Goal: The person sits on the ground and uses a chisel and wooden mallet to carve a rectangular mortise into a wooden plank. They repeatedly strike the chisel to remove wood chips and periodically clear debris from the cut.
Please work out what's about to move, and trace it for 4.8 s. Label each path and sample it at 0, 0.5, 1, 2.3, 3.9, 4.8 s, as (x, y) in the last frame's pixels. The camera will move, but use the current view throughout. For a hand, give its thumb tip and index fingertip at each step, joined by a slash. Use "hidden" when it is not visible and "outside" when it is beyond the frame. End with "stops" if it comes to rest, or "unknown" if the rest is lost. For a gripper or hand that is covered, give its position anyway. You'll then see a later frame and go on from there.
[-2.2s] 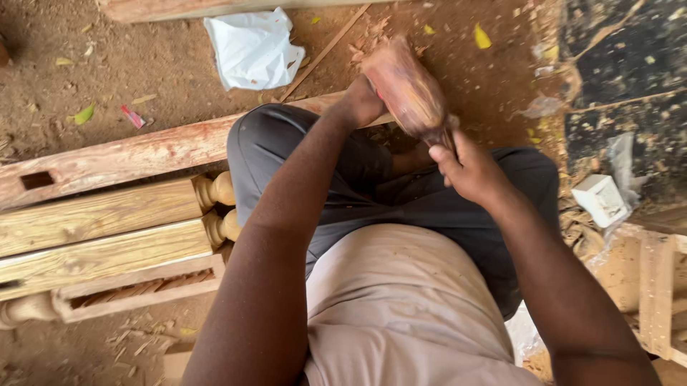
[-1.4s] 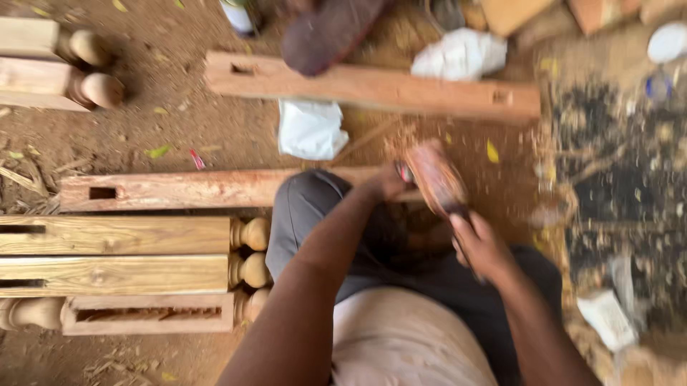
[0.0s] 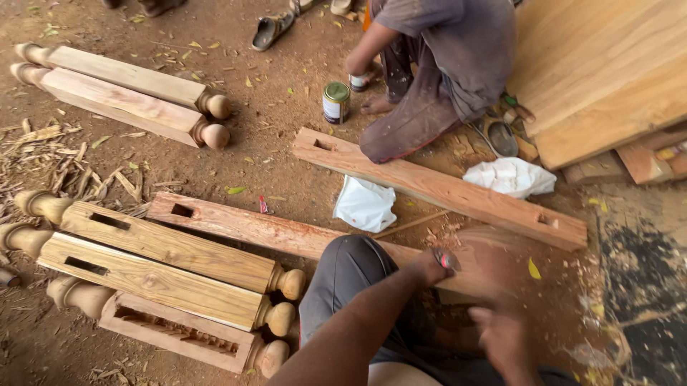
wooden mallet: (494, 279) outside (564, 288) (541, 344) (547, 351) (555, 341)
chisel with teal and red handle: (444, 261) (441, 261) (437, 256) (407, 252) outside (468, 239)
left hand: (453, 276)/(454, 270) (452, 275)/(453, 269) (445, 273)/(447, 266) (417, 272)/(424, 258) outside (472, 249)/(475, 237)
right hand: (486, 311)/(486, 314) (537, 315)/(533, 320) (531, 326)/(526, 341) (529, 376)/(532, 379) (544, 383)/outside (550, 379)/(547, 384)

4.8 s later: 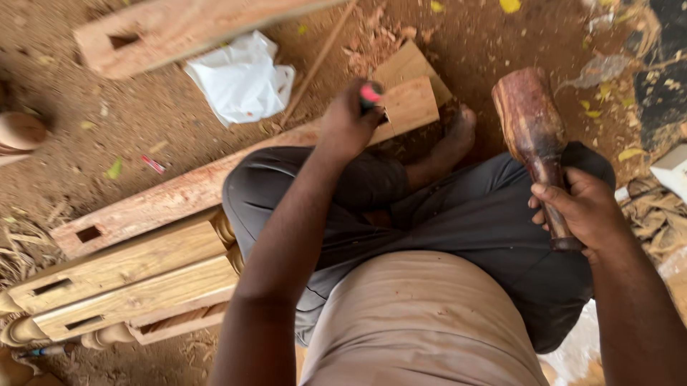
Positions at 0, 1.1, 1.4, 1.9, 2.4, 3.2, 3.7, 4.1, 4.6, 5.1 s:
wooden mallet: (536, 134) (541, 134) (543, 133) (527, 126) (395, 124) (406, 140) (407, 144) (497, 148) (574, 159) (577, 156)
chisel with teal and red handle: (369, 96) (370, 88) (368, 85) (380, 103) (376, 111) (371, 120) (373, 127) (359, 129) (361, 152) (380, 162)
left hand: (383, 105)/(375, 88) (405, 95)/(376, 103) (403, 94)/(374, 102) (411, 106)/(383, 112) (399, 120)/(396, 98) (394, 126)/(381, 117) (394, 136)/(385, 124) (377, 130)/(367, 117) (374, 150)/(373, 148) (404, 192)/(411, 177)
right hand: (540, 187)/(540, 186) (547, 191)/(546, 186) (548, 191)/(547, 187) (499, 196)/(515, 174) (427, 181)/(422, 152) (427, 187)/(426, 180) (433, 194)/(424, 173) (503, 184)/(503, 179) (568, 204)/(568, 201) (574, 203)/(574, 201)

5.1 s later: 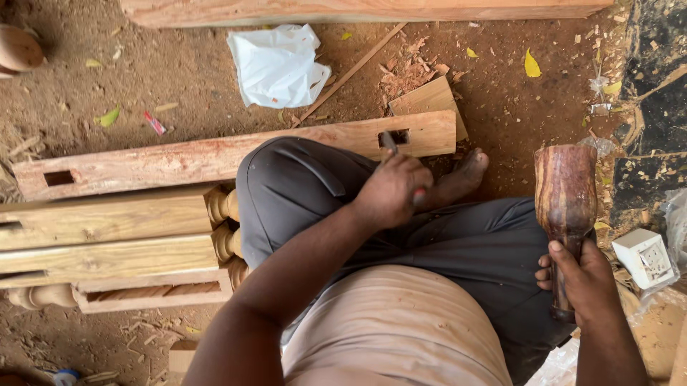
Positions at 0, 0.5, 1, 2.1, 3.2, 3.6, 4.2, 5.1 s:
wooden mallet: (566, 207) (569, 208) (591, 246) (484, 156) (461, 140) (456, 146) (490, 126) (438, 160)
chisel with teal and red handle: (401, 167) (406, 175) (414, 172) (410, 134) (407, 124) (416, 130) (407, 127) (405, 132)
left hand: (416, 200)/(428, 188) (422, 195)/(422, 181) (413, 182)/(421, 171) (415, 152)/(414, 139) (421, 147)/(424, 132) (425, 151)/(427, 135) (419, 153)/(423, 137) (418, 148)/(417, 133)
right hand: (556, 246)/(555, 246) (557, 245)/(556, 245) (503, 261)/(527, 240) (456, 210)/(477, 220) (448, 191)/(461, 168) (446, 188)/(467, 182) (465, 185)/(479, 184) (434, 200)/(445, 183)

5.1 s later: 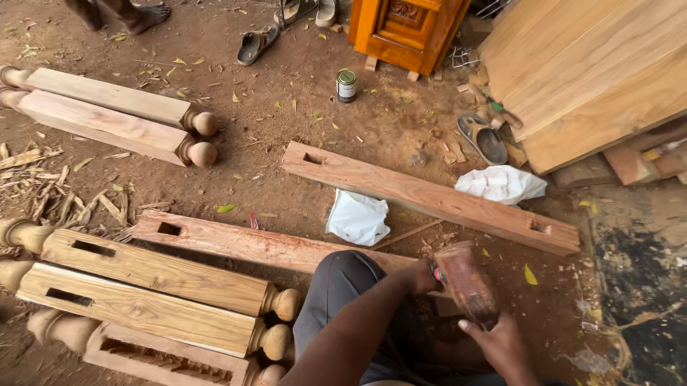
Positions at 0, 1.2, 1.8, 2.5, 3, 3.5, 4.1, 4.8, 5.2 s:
wooden mallet: (469, 287) (566, 368) (567, 363) (566, 362) (570, 358) stops
chisel with teal and red handle: (437, 272) (429, 252) (398, 253) (427, 270) (455, 264) (445, 264) (449, 265) stops
left hand: (444, 288)/(446, 277) (441, 267)/(439, 257) (420, 266)/(425, 258) (440, 270)/(435, 265) (463, 278)/(466, 266) (450, 278)/(456, 271) (451, 280)/(459, 273) stops
right hand: (461, 317)/(471, 309) outside (559, 385)/outside (557, 385)/outside (560, 383)/outside stops

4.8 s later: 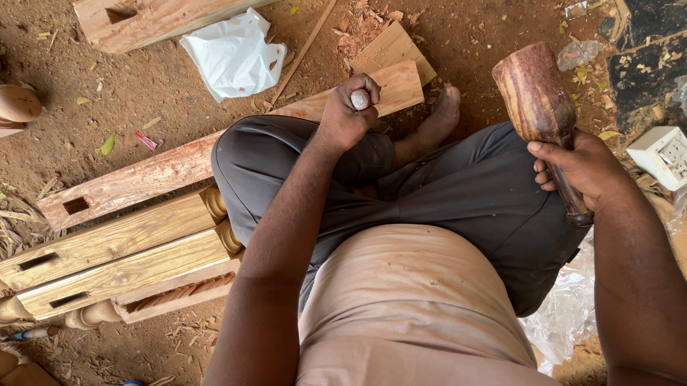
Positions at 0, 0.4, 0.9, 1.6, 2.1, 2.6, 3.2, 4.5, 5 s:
wooden mallet: (540, 109) (540, 109) (455, 89) (388, 87) (390, 78) (392, 81) (418, 63) (501, 68) (410, 96)
chisel with teal and red handle: (360, 100) (358, 95) (359, 92) (370, 87) (377, 83) (381, 83) (389, 75) (397, 75) (400, 69)
left hand: (372, 115)/(374, 104) (373, 111)/(375, 102) (378, 108)/(378, 90) (390, 99)/(391, 80) (392, 98)/(392, 81) (395, 102)/(395, 81) (397, 96)/(398, 76) (401, 100)/(408, 82) (399, 98)/(410, 77)
right hand: (534, 146)/(537, 147) (532, 147)/(538, 147) (465, 172)/(476, 120) (413, 136)/(436, 116) (415, 125)/(424, 118) (419, 127)/(427, 125) (444, 112)/(453, 113) (419, 148)/(426, 141) (412, 143)/(420, 128)

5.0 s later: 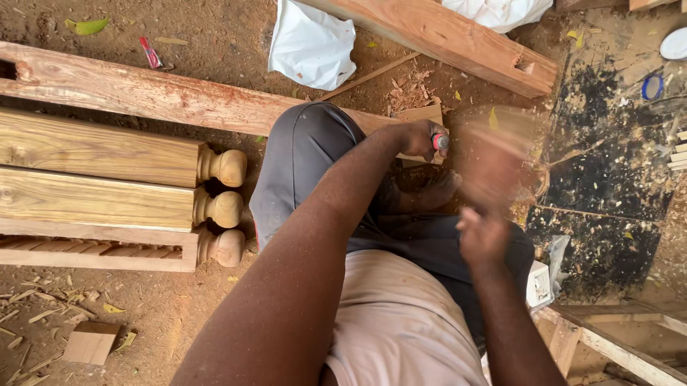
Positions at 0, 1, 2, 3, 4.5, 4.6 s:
wooden mallet: (494, 169) (494, 255) (497, 248) (496, 246) (500, 245) (499, 241)
chisel with teal and red handle: (439, 142) (414, 158) (446, 173) (440, 170) (430, 180) (429, 176)
left hand: (426, 161)/(442, 152) (435, 156)/(421, 146) (464, 192)/(468, 179) (469, 194)/(456, 187) (437, 202)/(447, 195) (432, 203)/(447, 198)
right hand: (479, 201)/(480, 194) (483, 289)/(484, 295) (485, 281)/(487, 285) (486, 285)/(486, 283) (502, 274)/(493, 278) (503, 274)/(493, 278)

